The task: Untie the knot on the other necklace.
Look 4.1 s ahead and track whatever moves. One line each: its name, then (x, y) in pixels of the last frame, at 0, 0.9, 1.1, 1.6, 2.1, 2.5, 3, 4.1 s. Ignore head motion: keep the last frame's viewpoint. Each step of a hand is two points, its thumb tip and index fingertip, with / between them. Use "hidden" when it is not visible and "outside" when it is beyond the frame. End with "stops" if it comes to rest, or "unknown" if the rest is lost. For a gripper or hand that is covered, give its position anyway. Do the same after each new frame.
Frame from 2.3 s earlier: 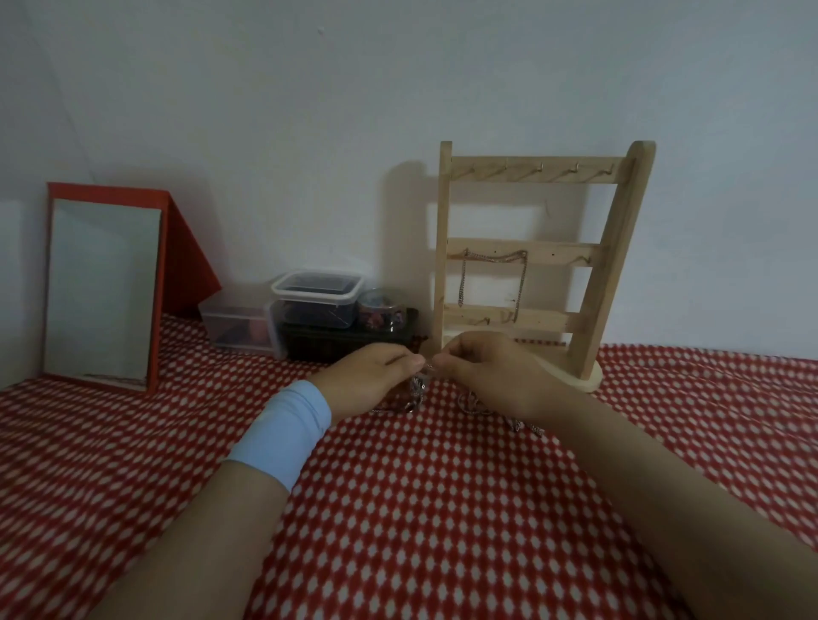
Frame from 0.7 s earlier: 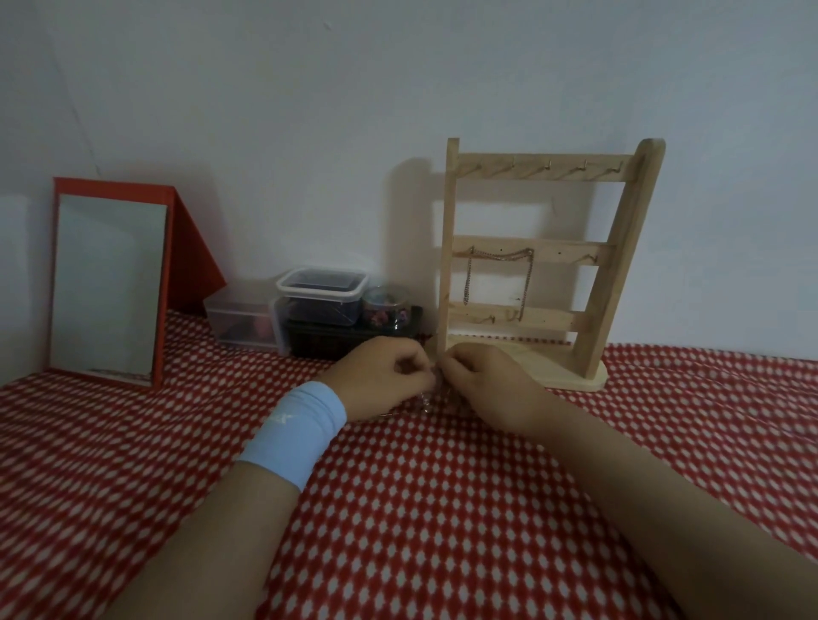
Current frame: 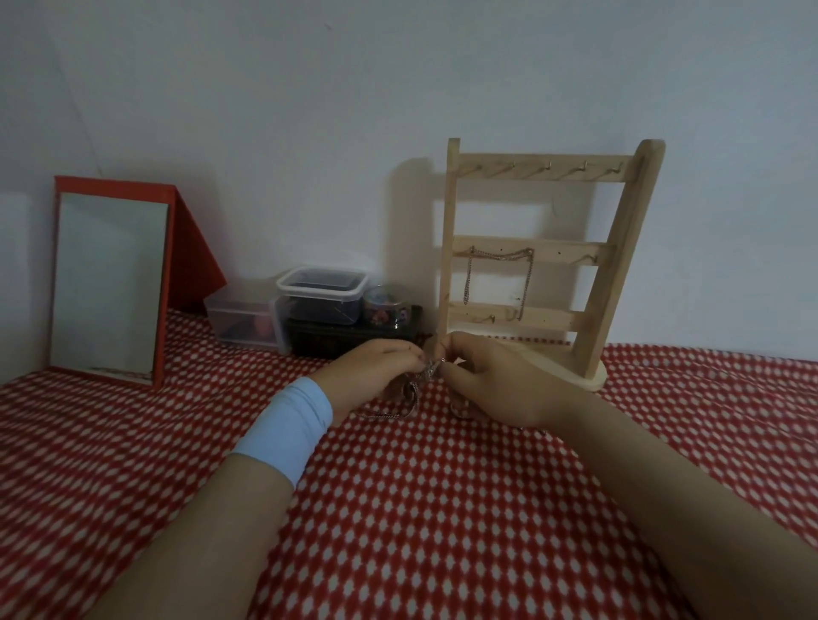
tangled silver chain necklace: (414, 387) (424, 376) (432, 365) (424, 352) (423, 356) (416, 354) (419, 370) (413, 354)
left hand: (422, 365)/(439, 377) (430, 342)/(441, 351) (428, 346)/(435, 352) (426, 326)/(452, 337) (425, 325)/(427, 344) (421, 336)/(434, 340) (430, 352)/(429, 350) (396, 331)/(404, 337)
right hand: (438, 359)/(434, 371) (429, 355)/(437, 368) (446, 345)/(439, 354) (439, 337)/(434, 362) (444, 329)/(439, 361) (444, 352)/(425, 347) (441, 346)/(435, 352) (445, 342)/(436, 349)

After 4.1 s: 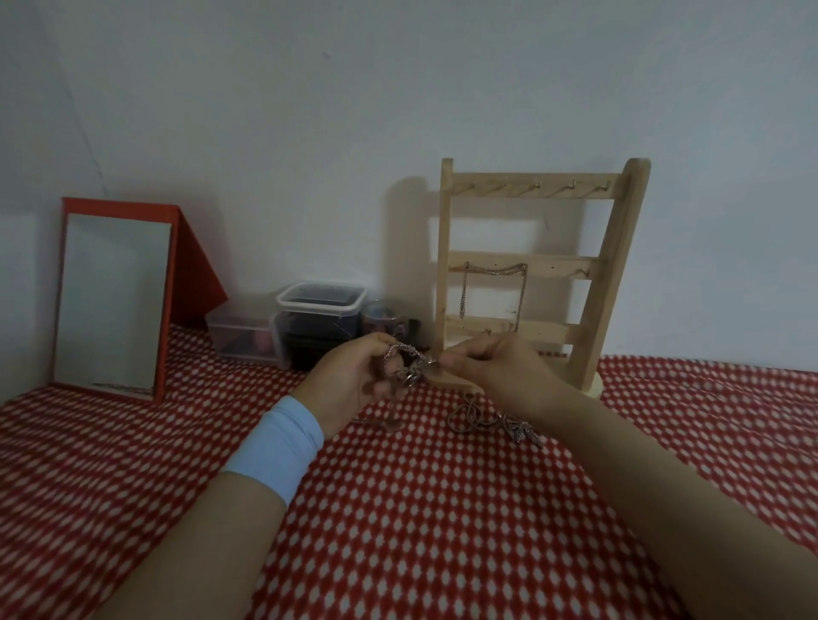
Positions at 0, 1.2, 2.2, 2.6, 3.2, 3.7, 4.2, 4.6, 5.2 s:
tangled silver chain necklace: (409, 368) (426, 428) (431, 423) (429, 417) (411, 410) (390, 399) (400, 377) (381, 370) (403, 379)
left hand: (393, 345)/(400, 352) (448, 411)/(457, 390) (430, 400)/(440, 376) (431, 399)/(435, 389) (429, 374)/(423, 405) (413, 368)/(410, 395) (407, 350)/(406, 366) (379, 339)/(380, 348) (413, 358)/(417, 374)
right hand: (441, 356)/(432, 363) (442, 361)/(443, 359) (429, 386)/(429, 386) (441, 361)/(447, 392) (436, 379)/(431, 388) (447, 348)/(442, 373) (440, 358)/(436, 357) (439, 370)/(425, 364) (423, 386)/(411, 350)

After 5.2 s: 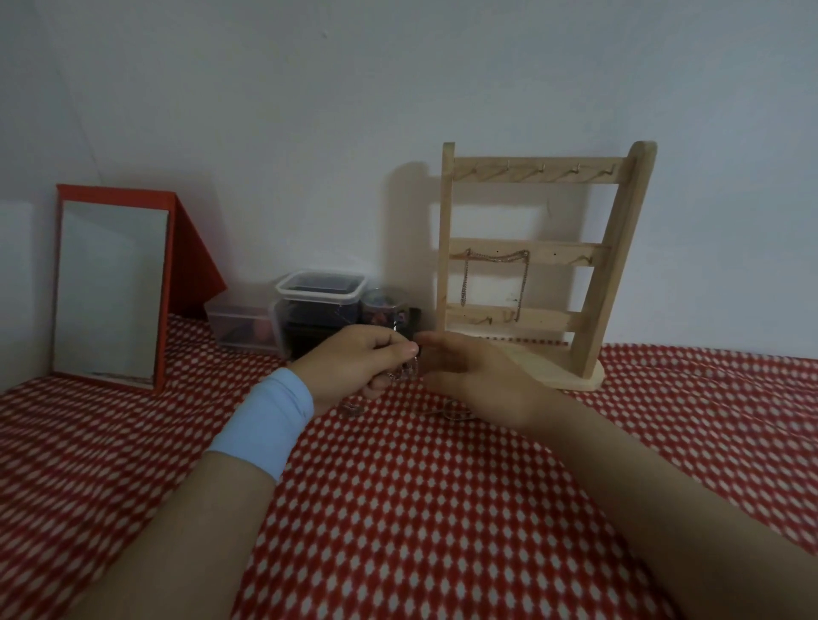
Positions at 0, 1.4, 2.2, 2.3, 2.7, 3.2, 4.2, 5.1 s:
tangled silver chain necklace: (404, 367) (424, 392) (425, 370) (425, 365) (421, 375) (428, 374) (445, 384) (424, 384)
left hand: (414, 346)/(418, 361) (423, 361)/(428, 357) (420, 351)/(429, 348) (419, 348)/(426, 336) (420, 353)/(415, 341) (431, 367)/(431, 340) (439, 361)/(445, 361) (419, 349)/(434, 362)
right hand: (424, 374)/(412, 338) (424, 368)/(429, 373) (444, 364)/(465, 390) (445, 357)/(456, 394) (430, 376)/(433, 388) (435, 344)/(440, 384) (436, 338)/(453, 369) (428, 353)/(430, 382)

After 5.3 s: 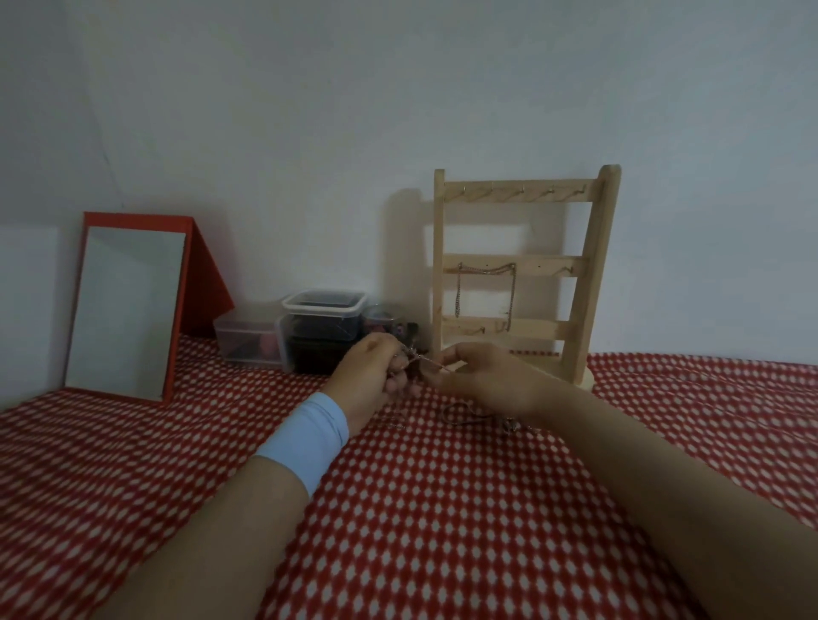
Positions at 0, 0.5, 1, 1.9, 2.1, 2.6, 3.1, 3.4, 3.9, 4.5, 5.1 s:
tangled silver chain necklace: (410, 364) (365, 417) (367, 410) stops
long silver chain necklace: (498, 423) (498, 423) (498, 423) (506, 420) (504, 416) (489, 415) (497, 413) (497, 414) (495, 413) (494, 410) (489, 409)
left hand: (400, 344)/(406, 352) (385, 393)/(373, 411) (436, 395)/(439, 397) (462, 407)/(458, 407) (436, 358)/(421, 373) (403, 248)/(383, 284) (464, 325)/(468, 364) (461, 338)/(461, 371) (437, 333)/(444, 352) (448, 353)/(460, 336) (451, 327)/(463, 321)
right hand: (426, 376)/(428, 380) (466, 400)/(474, 404) (445, 375)/(458, 397) (534, 419)/(521, 397) (540, 412)/(523, 399) (483, 397)/(500, 400) (472, 341)/(474, 358) (475, 341)/(466, 346) (474, 349)/(472, 335) (469, 350)/(459, 332) (475, 325)/(458, 325)

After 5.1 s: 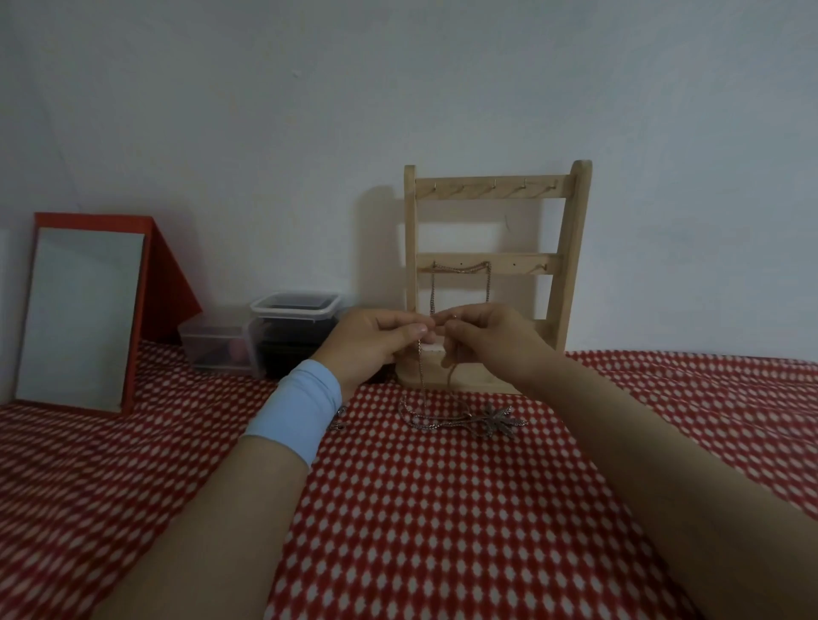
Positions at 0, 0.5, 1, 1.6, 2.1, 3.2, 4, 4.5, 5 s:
left hand: (424, 328)/(436, 322) (428, 337)/(425, 314) (428, 348)/(437, 349) (437, 345)/(433, 334) (438, 343)/(442, 329) (433, 338)/(439, 334) (440, 346)/(447, 334) (428, 342)/(434, 329) (429, 349)/(432, 339)
right hand: (449, 326)/(432, 326) (433, 333)/(430, 339) (440, 325)/(438, 340) (435, 330)/(440, 349) (440, 329)/(442, 345) (443, 336)/(438, 344) (442, 339)/(444, 353) (436, 330)/(437, 346) (438, 336)/(441, 337)

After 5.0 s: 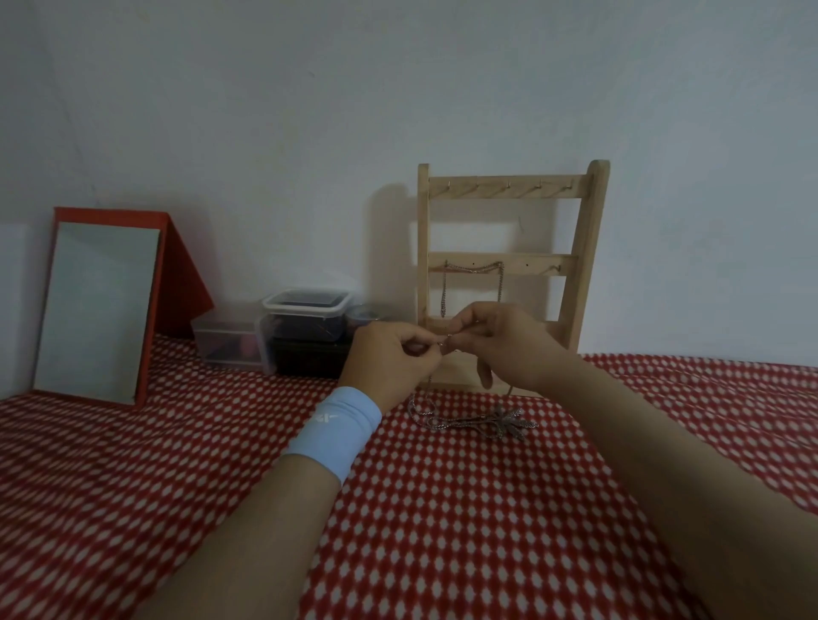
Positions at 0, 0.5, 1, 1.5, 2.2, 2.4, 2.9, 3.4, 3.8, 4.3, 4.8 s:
long silver chain necklace: (478, 417) (477, 414) (477, 416) (478, 415) (478, 414) (480, 415) (478, 416) (477, 416) (478, 417) (478, 416) (470, 386)
left hand: (440, 348)/(442, 338) (439, 353)/(446, 348) (441, 349)/(451, 346) (452, 351)/(457, 343) (441, 346)/(445, 335) (447, 353)/(452, 338) (442, 342)/(448, 332) (439, 338)/(443, 329) (441, 336)/(443, 328) (439, 337)/(442, 328) (352, 265)/(344, 282)
right hand: (449, 335)/(452, 336) (451, 337)/(448, 338) (439, 335)/(447, 352) (452, 340)/(455, 355) (456, 345)/(449, 348) (455, 340)/(452, 347) (454, 331)/(447, 334) (452, 331)/(447, 343) (452, 325)/(444, 335) (453, 333)/(447, 340) (451, 331)/(459, 345)

